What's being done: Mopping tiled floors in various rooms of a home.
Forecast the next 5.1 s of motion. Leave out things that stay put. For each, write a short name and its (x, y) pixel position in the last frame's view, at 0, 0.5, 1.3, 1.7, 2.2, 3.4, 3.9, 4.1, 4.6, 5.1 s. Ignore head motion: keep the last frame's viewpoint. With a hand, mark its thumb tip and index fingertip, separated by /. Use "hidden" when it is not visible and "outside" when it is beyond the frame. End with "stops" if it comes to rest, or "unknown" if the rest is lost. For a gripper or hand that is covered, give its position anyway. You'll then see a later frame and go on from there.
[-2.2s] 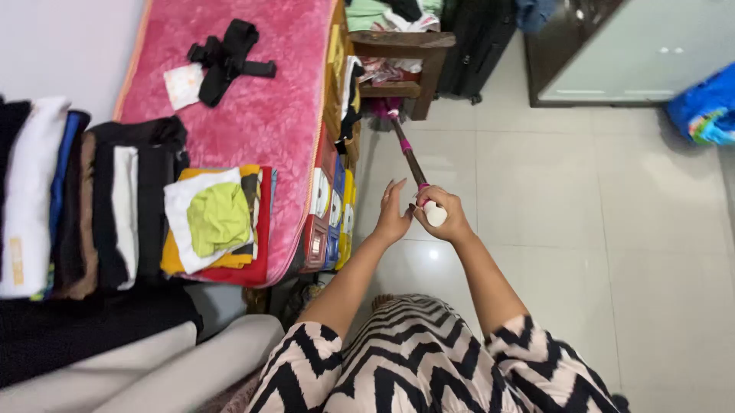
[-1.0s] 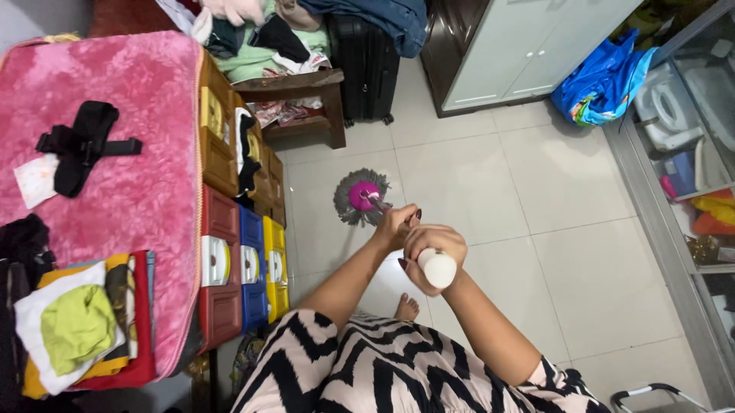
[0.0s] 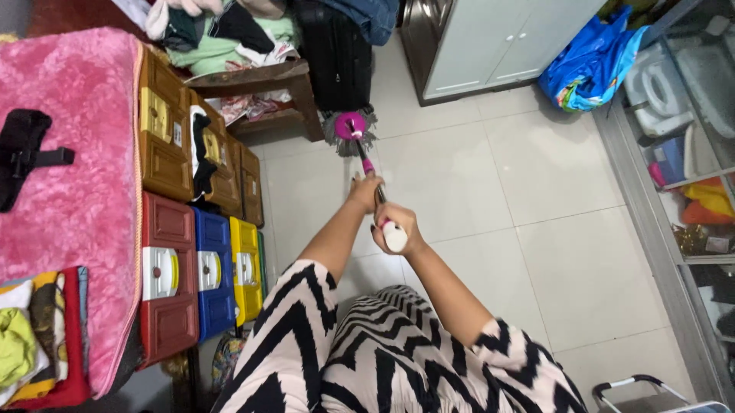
pink spin mop with gray head: (367, 166) (429, 180) (421, 45) (423, 21) (484, 42) (644, 36) (650, 41) (565, 57) (586, 77) outside
left hand: (381, 199)/(384, 185) (447, 213)/(445, 212) (431, 103)/(435, 101) (432, 91)/(433, 58) (489, 91)/(483, 90) (650, 79)/(644, 78) (686, 60)/(676, 66) (562, 89)/(558, 89) (592, 101)/(588, 103) outside
right hand: (377, 229)/(384, 228) (454, 219)/(466, 225) (431, 95)/(439, 87) (440, 57)/(445, 52) (559, 45)/(563, 34) outside outside (720, 5)/(718, 1) (723, 56)/(732, 51) outside

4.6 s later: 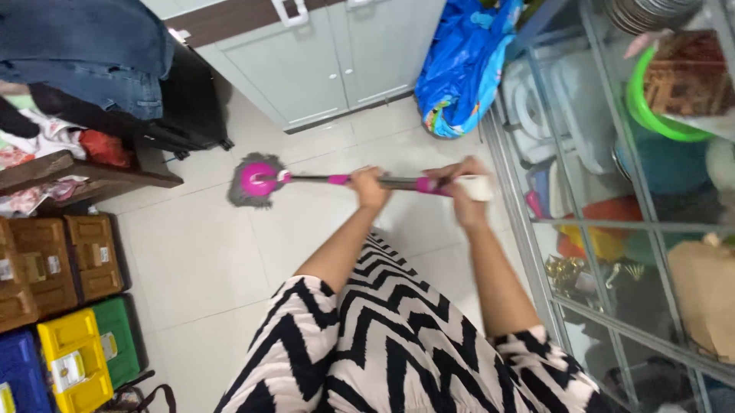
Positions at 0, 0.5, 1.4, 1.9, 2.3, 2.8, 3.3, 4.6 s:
pink spin mop with gray head: (339, 179) (496, 207) (154, 282) (381, 283) (408, 270) (143, 289) (215, 299) (122, 403)
left hand: (388, 178)/(385, 178) (555, 234)/(550, 229) (219, 268)/(211, 261) (437, 300)/(437, 293) (466, 303)/(467, 298) (218, 272)/(213, 269) (280, 279)/(282, 277) (191, 357)/(190, 358)
right hand: (447, 184)/(455, 179) (677, 288)/(685, 289) (210, 303)/(216, 295) (571, 369)/(558, 352) unknown

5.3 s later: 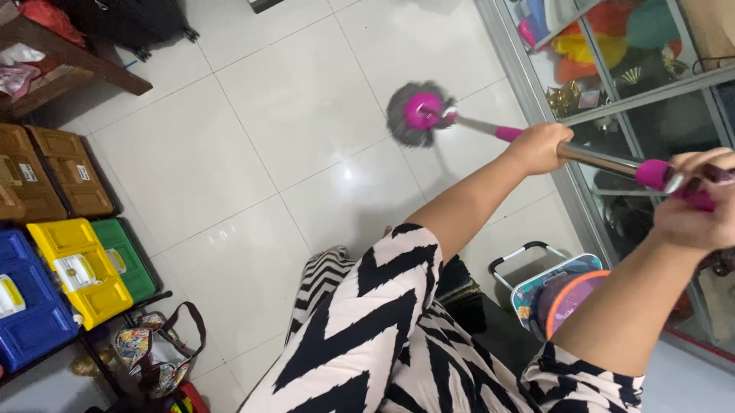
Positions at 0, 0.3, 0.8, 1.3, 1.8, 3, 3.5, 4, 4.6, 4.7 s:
pink spin mop with gray head: (508, 134) (478, 137) (193, 234) (262, 207) (486, 115) (629, 183) (577, 41) (652, 182) (647, 277) (648, 242)
left hand: (565, 152)/(561, 148) (542, 153)/(536, 149) (259, 207)/(254, 208) (309, 191)/(307, 194) (499, 149)/(497, 145) (655, 242)/(647, 233) (542, 97)/(542, 90) (614, 236)/(618, 238) (658, 338)/(647, 333) (643, 305)/(638, 295)
right hand: (712, 186)/(698, 192) (686, 157)/(677, 164) (266, 208)/(273, 199) (361, 196)/(365, 187) (640, 172)/(645, 174) outside (644, 115)/(654, 120) outside outside outside

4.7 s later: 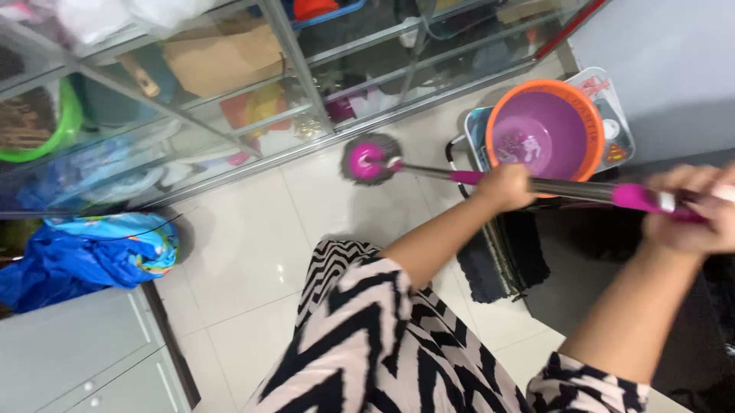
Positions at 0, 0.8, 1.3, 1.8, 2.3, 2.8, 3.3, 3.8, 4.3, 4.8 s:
pink spin mop with gray head: (465, 177) (414, 255) (518, 301) (273, 379) (392, 390) (553, 361) (552, 353) (511, 400) outside outside
left hand: (531, 195)/(519, 187) (461, 248)/(451, 244) (569, 307)/(565, 302) (317, 334)/(313, 333) (435, 351)/(428, 350) (564, 345)/(563, 343) (571, 360)/(566, 350) (555, 381)/(541, 374) (322, 380)/(305, 368) (572, 408)/(566, 403)
right hand: (702, 203)/(698, 199) (573, 295)/(583, 285) outside (362, 403)/(369, 397) outside outside outside outside outside outside

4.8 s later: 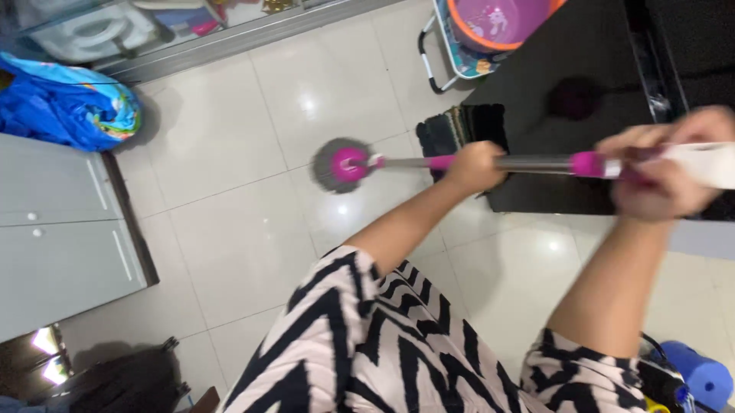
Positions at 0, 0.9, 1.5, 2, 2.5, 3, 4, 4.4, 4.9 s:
pink spin mop with gray head: (441, 163) (244, 284) (488, 262) (462, 263) (258, 314) (455, 294) (344, 386) (438, 365) (708, 353)
left hand: (497, 168)/(493, 169) (291, 258)/(283, 256) (536, 257)/(543, 247) (519, 253)/(515, 246) (300, 299)/(287, 283) (504, 274)/(498, 272) (377, 336)/(368, 335) (469, 325)/(461, 325) outside
right hand: (647, 165)/(650, 156) (323, 289)/(328, 281) (725, 325)/(721, 311) (693, 278)/(689, 268) (337, 330)/(341, 324) (648, 323)/(667, 314) outside/(455, 408) (576, 400)/(590, 398) outside

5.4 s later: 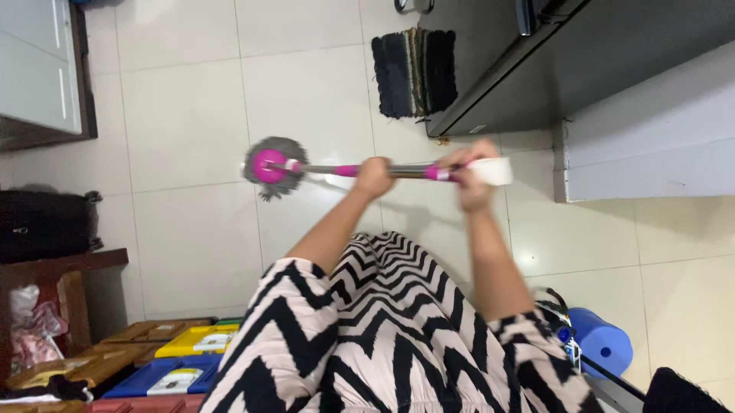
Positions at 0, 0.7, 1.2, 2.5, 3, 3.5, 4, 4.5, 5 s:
pink spin mop with gray head: (347, 171) (498, 200) (689, 218) (325, 203) (558, 168) (658, 145) (353, 227) (374, 240) (522, 158)
left hand: (395, 176)/(390, 174) (547, 223)/(543, 222) outside/(734, 264) (354, 202)/(350, 199) (618, 168)/(604, 166) outside (381, 207)/(374, 207) (402, 213)/(396, 212) (572, 116)/(560, 117)
right hand: (460, 174)/(470, 164) (718, 246)/(732, 243) outside (415, 208)/(422, 199) outside unknown

